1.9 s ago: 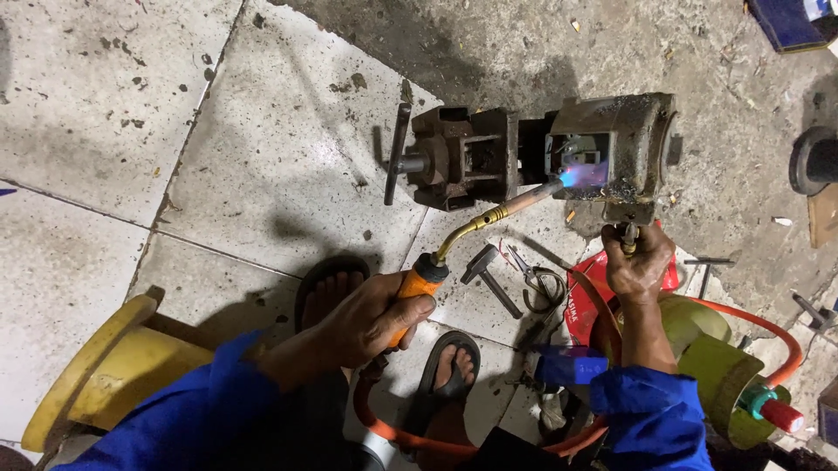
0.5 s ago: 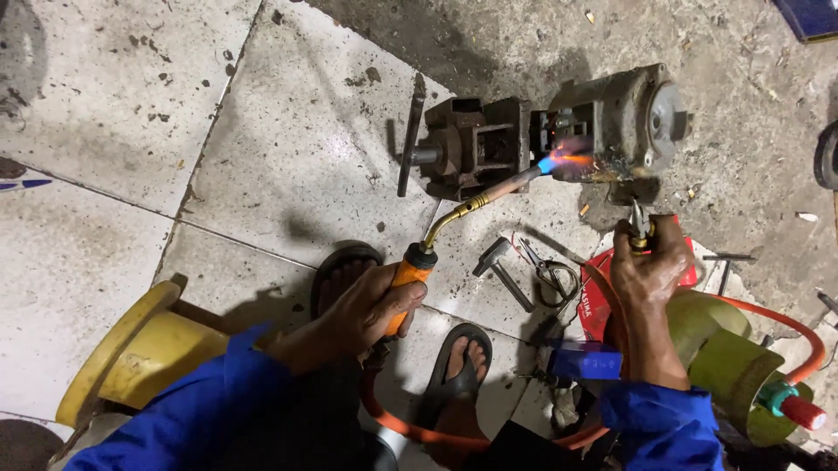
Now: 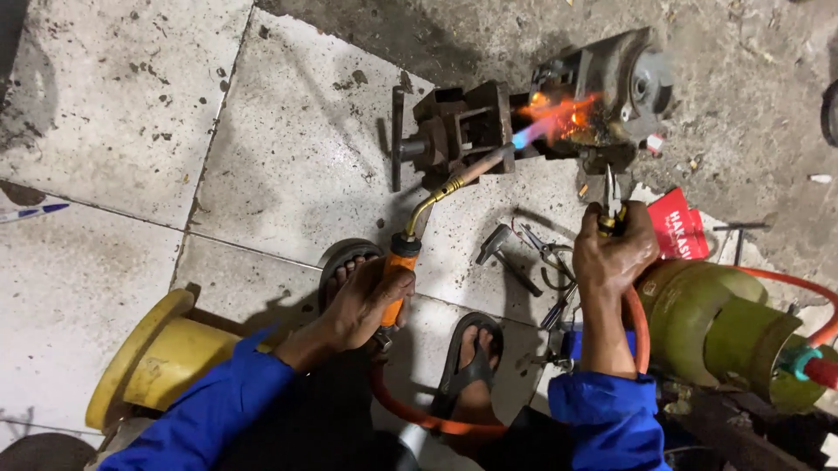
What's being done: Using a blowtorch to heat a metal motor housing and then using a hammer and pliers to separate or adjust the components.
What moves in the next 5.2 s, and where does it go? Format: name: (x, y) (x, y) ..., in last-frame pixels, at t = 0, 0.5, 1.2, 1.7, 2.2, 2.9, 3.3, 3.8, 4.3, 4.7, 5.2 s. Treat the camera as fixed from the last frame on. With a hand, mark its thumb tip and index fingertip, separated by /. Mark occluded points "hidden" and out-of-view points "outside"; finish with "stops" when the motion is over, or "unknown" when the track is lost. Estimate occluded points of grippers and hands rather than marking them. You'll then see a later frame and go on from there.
blowtorch with orange handle: (405, 249) (392, 246) (389, 247) stops
yellow and black pliers: (611, 209) (571, 221) (565, 221) (559, 214) (586, 215) (591, 212) (570, 213) (566, 215) (585, 213) (568, 215) (566, 213)
grey metal motor housing: (605, 94) (584, 108) (579, 109) (575, 103) (600, 91) (605, 92) (580, 100) (577, 100) (595, 91) (576, 104) (576, 99)
left hand: (412, 275)/(411, 317) (355, 269)/(401, 296) (384, 270)/(396, 297) (387, 270)/(396, 295) (385, 270)/(395, 295) (388, 269)/(398, 298) (392, 271)/(398, 298) (391, 273)/(399, 299) stops
right hand: (603, 210)/(610, 213) (566, 224)/(576, 230) (562, 223)/(569, 233) (554, 220)/(560, 226) (580, 215)/(585, 222) (587, 212)/(592, 218) (566, 217)/(572, 225) (561, 218)/(568, 225) (578, 218)/(584, 226) (566, 215)/(572, 220) (564, 220)/(572, 226)

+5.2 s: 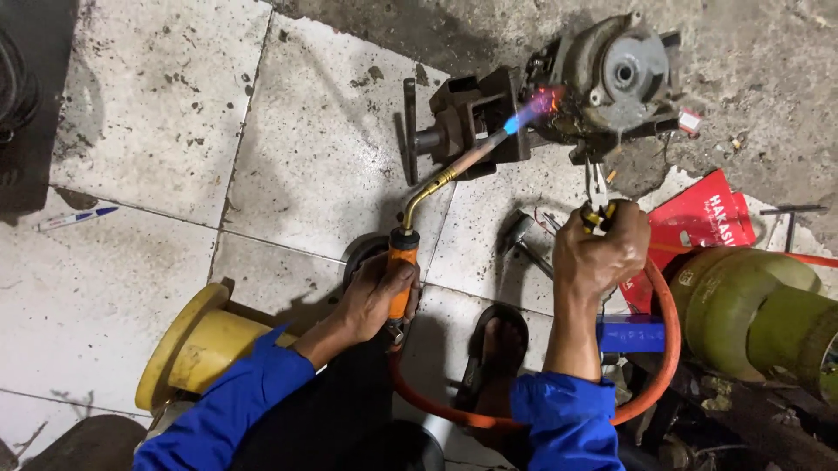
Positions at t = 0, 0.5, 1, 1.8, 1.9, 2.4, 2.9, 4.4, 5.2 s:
blowtorch with orange handle: (405, 241) (403, 241) (400, 242) (422, 234) (419, 235) (416, 232) (416, 237) (497, 278) (511, 323)
yellow and black pliers: (596, 201) (592, 199) (581, 192) (578, 189) (574, 191) (662, 184) (722, 187) (680, 228) (673, 224)
grey metal motor housing: (605, 80) (599, 80) (599, 72) (611, 74) (606, 76) (620, 77) (653, 66) (628, 115) (610, 116)
left hand: (404, 265)/(415, 290) (399, 267)/(414, 293) (404, 264)/(415, 290) (428, 257)/(438, 280) (425, 257)/(435, 280) (416, 266)/(423, 272) (407, 277)/(418, 288) (483, 320)/(487, 295) (487, 357)/(474, 318)
right hand: (594, 209)/(603, 215) (587, 209)/(595, 212) (579, 203)/(591, 209) (567, 207)/(589, 200) (560, 215)/(584, 210) (639, 217)/(637, 201) (680, 231)/(683, 210) (647, 268)/(641, 251) (639, 268)/(628, 250)

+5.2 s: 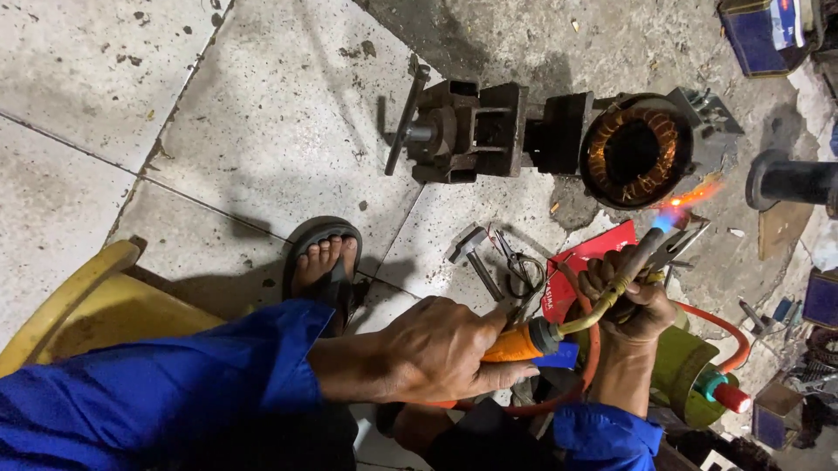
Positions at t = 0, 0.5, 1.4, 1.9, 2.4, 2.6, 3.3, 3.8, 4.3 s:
blowtorch with orange handle: (545, 336) (524, 320) (391, 248) (386, 251) (395, 263) (404, 266) (432, 241) (489, 253) (466, 255)
yellow and black pliers: (669, 254) (655, 253) (594, 219) (578, 214) (577, 203) (580, 206) (652, 242) (640, 358) (517, 335)
grey metal motor housing: (655, 148) (653, 147) (628, 110) (632, 106) (614, 104) stops
left hand: (525, 370)/(497, 329) (509, 357)/(472, 336) (402, 276)/(403, 318) (389, 278)/(404, 300) (396, 289)/(408, 312) (369, 283)/(411, 313) (439, 275)/(424, 292) (496, 293)/(463, 296) (485, 285)/(458, 295)
right hand: (633, 290)/(626, 273) (622, 287)/(621, 275) (579, 239)/(587, 233) (571, 233)/(579, 230) (563, 230)/(592, 218) (568, 235)/(597, 217) (657, 275)/(663, 272) (626, 375)/(627, 344) (516, 349)/(525, 345)

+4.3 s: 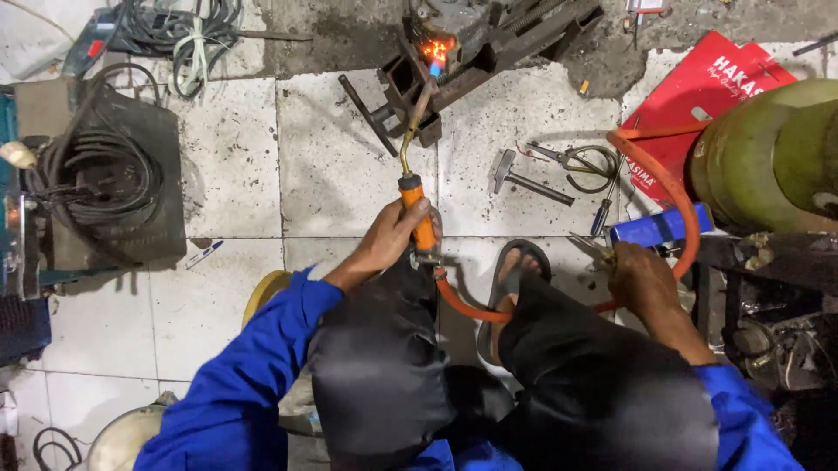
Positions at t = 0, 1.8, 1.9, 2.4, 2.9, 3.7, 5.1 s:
yellow and black pliers: (601, 254) (551, 32) (545, 37) (549, 53) (547, 62) (560, 77) (560, 81)
grey metal motor housing: (448, 18) (448, 18) (448, 18) (448, 18) (448, 18) (477, 22) (463, 10)
left hand: (427, 198)/(435, 219) (422, 205)/(431, 218) (422, 202)/(430, 217) (422, 206)/(431, 222) (422, 212)/(430, 221) (420, 214)/(430, 226) (434, 211)/(437, 234)
right hand: (603, 267)/(619, 261) (577, 34)/(576, 20) (573, 38)/(571, 20) (565, 55)/(564, 39) (560, 68)/(565, 51) (565, 83)/(568, 76) (562, 93)/(574, 70)

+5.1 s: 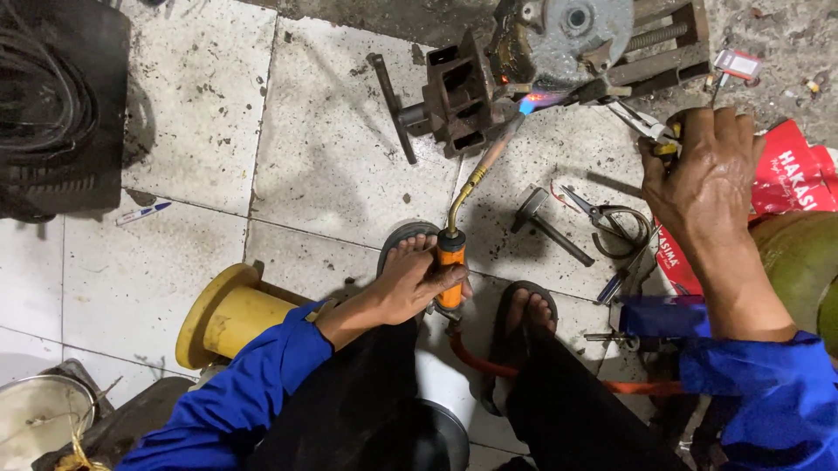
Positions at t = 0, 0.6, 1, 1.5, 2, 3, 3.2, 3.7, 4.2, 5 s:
blowtorch with orange handle: (450, 242) (466, 239) (471, 234) (471, 235) (463, 232) (459, 235) (458, 233) (459, 234) (455, 232) (446, 243)
yellow and black pliers: (656, 133) (637, 199) (621, 209) (613, 210) (610, 210) (606, 206) (606, 207) (616, 202) (651, 149) (613, 168)
left hand: (463, 274)/(458, 289) (478, 273)/(480, 281) (486, 267)/(485, 284) (487, 267)/(483, 286) (481, 264)/(477, 283) (473, 265)/(475, 279) (474, 265)/(476, 282) (473, 265)/(477, 283) (468, 264)/(473, 272) (461, 274)/(468, 279)
right hand: (653, 148)/(679, 125) (624, 213)/(652, 216) (625, 234)/(641, 228) (618, 235)/(631, 233) (617, 236)/(628, 232) (619, 234)/(618, 219) (617, 229)/(617, 219) (627, 212)/(628, 226) (649, 176)/(655, 154) (601, 206)/(597, 194)

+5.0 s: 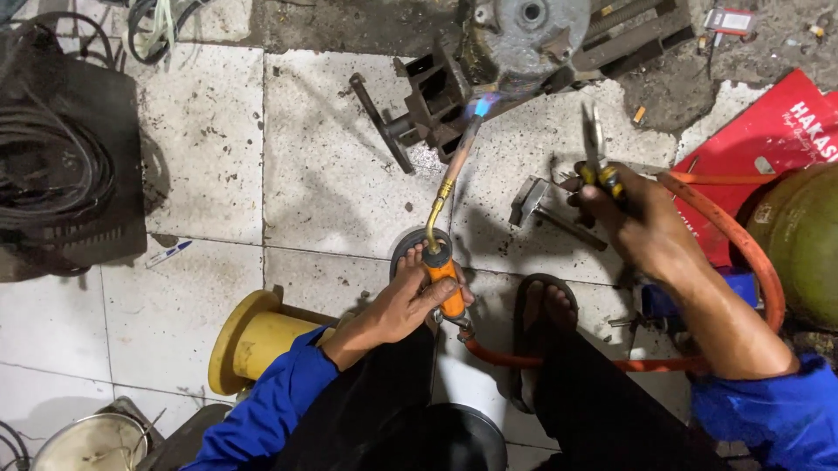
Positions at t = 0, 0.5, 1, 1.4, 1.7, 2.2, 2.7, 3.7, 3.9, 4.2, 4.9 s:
blowtorch with orange handle: (436, 255) (441, 253) (443, 252) (443, 251) (445, 252) (442, 249) (464, 244) (454, 283) (452, 285) (459, 285) (463, 283)
yellow and black pliers: (596, 160) (597, 160) (600, 160) (591, 147) (589, 143) (571, 133) (577, 127) (609, 120) (611, 123) (589, 127) (586, 120)
grey metal motor housing: (528, 37) (528, 37) (528, 37) (528, 37) (528, 37) (528, 37) (539, 37) (556, 75) (556, 79) (531, 78) (525, 71)
left hand: (452, 284)/(463, 288) (456, 284)/(468, 300) (459, 281)/(467, 293) (458, 280)/(467, 281) (461, 283)/(467, 289) (462, 275)/(472, 278) (484, 268)/(485, 277) (469, 295)/(479, 293) (468, 296)/(478, 294) (476, 299)/(484, 297) (479, 298)/(489, 296)
right hand: (587, 199)/(584, 188) (593, 193)/(590, 192) (595, 193)/(587, 198) (586, 177)/(567, 188) (590, 171)/(569, 178) (578, 148)/(549, 157) (549, 151)/(546, 160) (565, 158)/(569, 166) (565, 162)/(570, 170) (557, 161)/(560, 167) (561, 162)/(563, 167)

